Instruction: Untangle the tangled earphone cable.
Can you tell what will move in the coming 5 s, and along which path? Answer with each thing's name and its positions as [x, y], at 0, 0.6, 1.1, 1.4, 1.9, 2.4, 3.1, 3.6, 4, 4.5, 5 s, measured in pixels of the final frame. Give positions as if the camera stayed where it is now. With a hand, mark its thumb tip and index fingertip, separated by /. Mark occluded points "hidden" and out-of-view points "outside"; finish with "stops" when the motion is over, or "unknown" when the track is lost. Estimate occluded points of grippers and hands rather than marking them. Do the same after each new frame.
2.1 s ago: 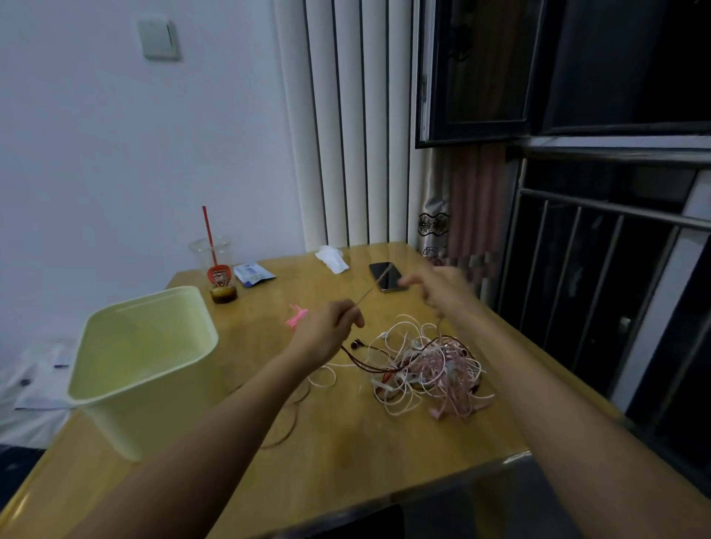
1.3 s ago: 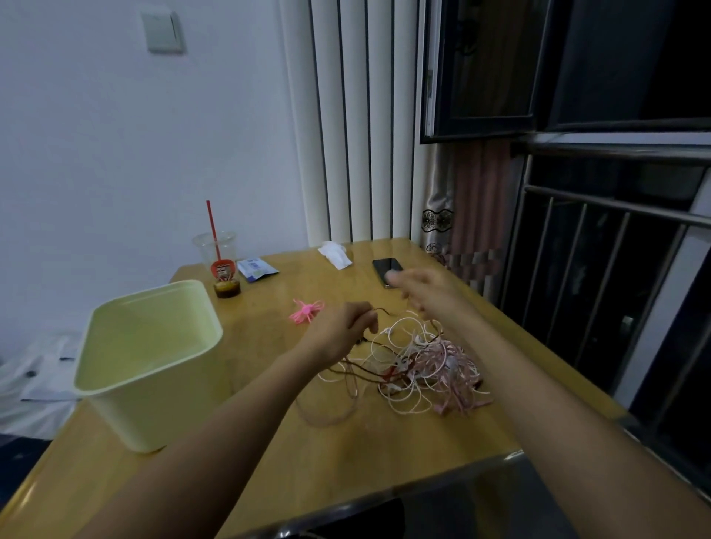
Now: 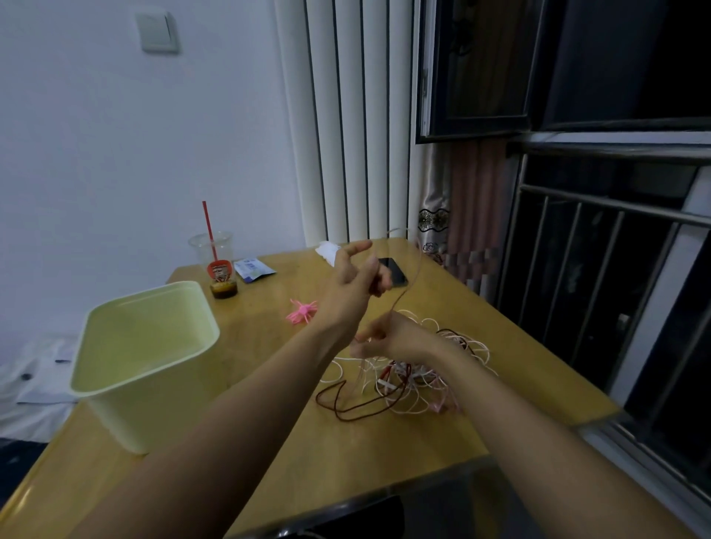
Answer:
pink earphone cable: [428, 372] [421, 314] [315, 317] [271, 361] [381, 393] [386, 386] [392, 378] [391, 347] [419, 331] [397, 352] [404, 349]
tangle of white and dark red earphones: [411, 372] [411, 372] [411, 372] [411, 372] [414, 370] [416, 364] [436, 356] [423, 360] [423, 357] [413, 367] [410, 362]
left hand: [372, 255]/[372, 242] [358, 312]/[368, 310] [319, 297]/[332, 301] [259, 348]/[267, 348] [251, 373]/[252, 378] [269, 383]/[258, 382] [364, 355]/[360, 355] [358, 329]/[362, 341] [344, 315]/[348, 329] [367, 317]/[368, 320] [341, 300]/[348, 306]
right hand: [348, 351]/[356, 352] [407, 245]/[398, 261] [302, 340]/[304, 343] [312, 358]/[306, 335] [373, 376]/[378, 355] [383, 369]/[376, 343] [390, 359]/[381, 338] [395, 331]/[402, 322] [446, 304]/[449, 298] [379, 339]/[373, 332] [390, 322]/[392, 317]

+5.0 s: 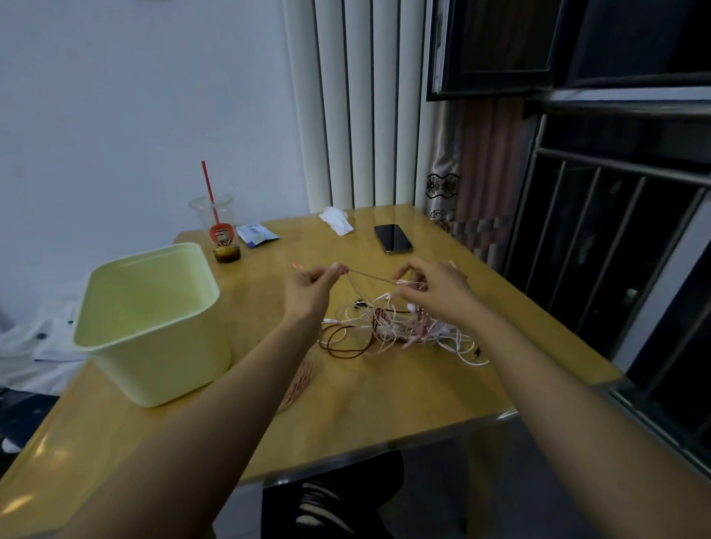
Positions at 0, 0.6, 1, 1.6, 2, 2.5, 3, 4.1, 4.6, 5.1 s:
pink earphone cable: [405, 313] [422, 317] [425, 314] [410, 327] [405, 330] [421, 297] [406, 326] [427, 333] [400, 337] [396, 343]
tangle of white and dark red earphones: [411, 326] [411, 328] [412, 328] [411, 336] [411, 335] [426, 323] [416, 335] [415, 330] [405, 327] [410, 331]
left hand: [343, 263]/[349, 269] [334, 261]/[349, 272] [340, 266]/[352, 281] [385, 287]/[381, 296] [376, 284]/[374, 296] [353, 269]/[364, 278] [359, 281]/[374, 268] [337, 273]/[343, 257] [341, 294]/[347, 256] [351, 302]/[357, 271]
right hand: [393, 287]/[395, 281] [407, 288]/[397, 292] [402, 288]/[402, 295] [392, 297]/[394, 299] [393, 284]/[390, 290] [472, 260]/[460, 274] [374, 293]/[374, 284] [401, 278]/[399, 287] [355, 296]/[352, 305] [364, 312]/[358, 317]

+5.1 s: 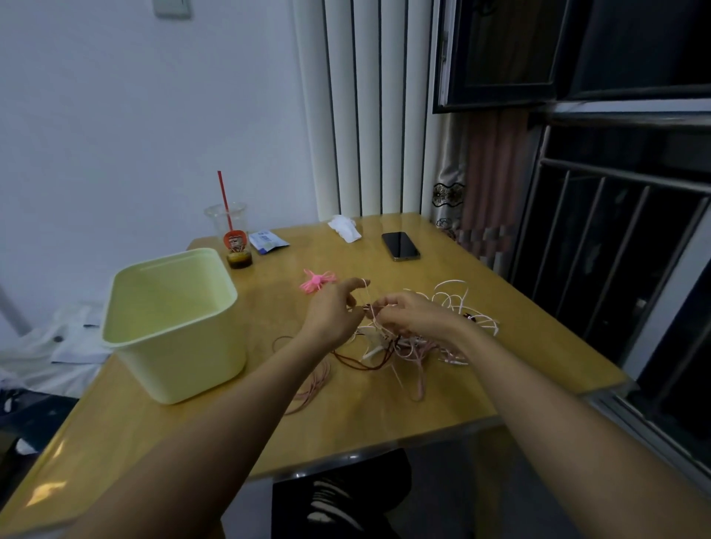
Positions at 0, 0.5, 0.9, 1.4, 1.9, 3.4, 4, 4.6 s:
pink earphone cable: [405, 345] [416, 339] [408, 343] [398, 325] [401, 338] [406, 331] [396, 326] [382, 317]
tangle of white and dark red earphones: [420, 331] [418, 336] [423, 336] [429, 332] [438, 334] [419, 352] [422, 346] [419, 344]
left hand: [362, 304]/[368, 275] [359, 294]/[352, 290] [370, 314]/[364, 326] [348, 275]/[359, 286] [382, 329]/[372, 340] [344, 302]/[338, 311] [387, 300]/[385, 304] [381, 289]/[386, 305]
right hand: [374, 314]/[368, 319] [400, 318]/[400, 317] [384, 320]/[382, 329] [411, 320]/[399, 298] [441, 294]/[431, 312] [391, 307]/[390, 308] [396, 303]/[395, 293] [398, 310]/[392, 305]

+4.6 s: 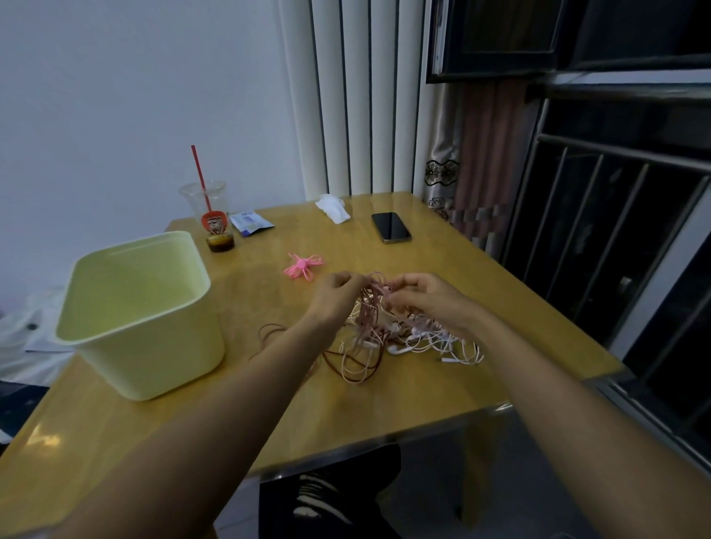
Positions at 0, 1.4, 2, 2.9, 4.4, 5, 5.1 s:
pink earphone cable: [370, 306] [338, 271] [337, 263] [310, 264] [328, 266] [359, 271] [360, 271]
tangle of white and dark red earphones: [409, 336] [438, 322] [429, 297] [426, 301] [431, 294] stops
left hand: [369, 276]/[374, 293] [324, 235]/[336, 248] [322, 238]/[339, 244] [292, 245]/[316, 250] [311, 254]/[337, 266] [319, 245]/[340, 250] [318, 253]/[341, 252]
right hand: [386, 298]/[380, 293] [436, 298]/[436, 291] [384, 284]/[381, 246] [436, 281]/[422, 284] [358, 272]/[345, 270] [367, 265]/[362, 273] [364, 264]/[358, 270]

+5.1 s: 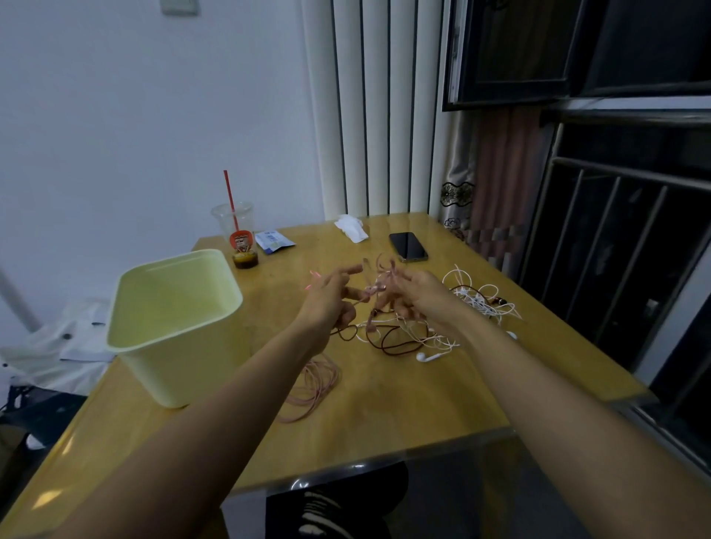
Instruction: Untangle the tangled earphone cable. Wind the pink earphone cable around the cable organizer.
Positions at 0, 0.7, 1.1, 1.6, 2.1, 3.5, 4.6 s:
pink earphone cable: [381, 289] [373, 297] [364, 299] [353, 300] [334, 290] [346, 313] [307, 345]
left hand: [342, 271]/[362, 270] [389, 288]/[390, 302] [365, 294]/[366, 300] [350, 294]/[361, 297] [334, 283]/[343, 286] [348, 310]/[349, 304] [256, 305]/[266, 314]
right hand: [385, 282]/[378, 287] [381, 285]/[381, 294] [375, 295]/[379, 302] [377, 297]/[376, 304] [442, 264]/[441, 260] [354, 315]/[346, 303] [355, 297]/[349, 305]

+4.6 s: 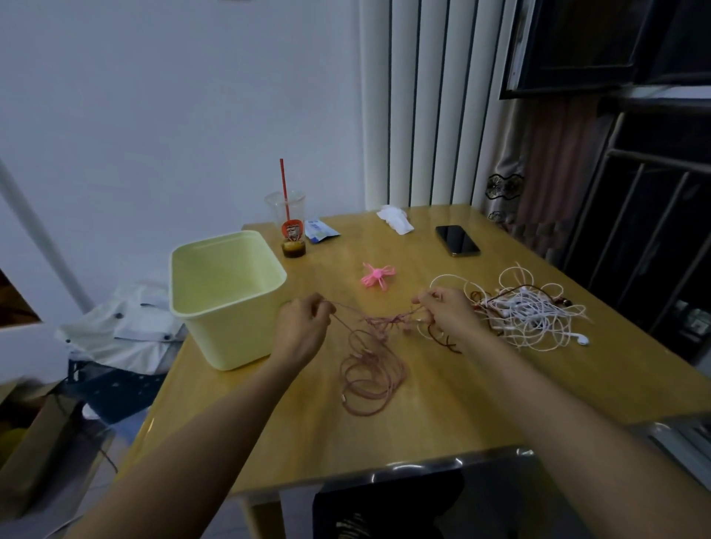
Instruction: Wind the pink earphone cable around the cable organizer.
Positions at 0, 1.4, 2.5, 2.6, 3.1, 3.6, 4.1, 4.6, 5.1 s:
pink earphone cable: [373, 339] [428, 316] [419, 329] [420, 333] [393, 328] [397, 325] [400, 332] [421, 297] [435, 333]
left hand: [326, 297]/[335, 307] [342, 343]/[343, 330] [403, 316]/[404, 322] [399, 317]/[402, 324] [368, 309]/[379, 319] [384, 310]/[391, 313] [384, 311]/[391, 324] [390, 306]/[392, 340] [365, 300]/[361, 319]
right hand: [421, 293]/[413, 300] [433, 281]/[422, 292] [422, 320]/[417, 320] [424, 322]/[420, 322] [443, 298]/[437, 300] [449, 300]/[448, 296] [400, 330]/[406, 331] [441, 283]/[436, 298] [444, 312]/[458, 327]

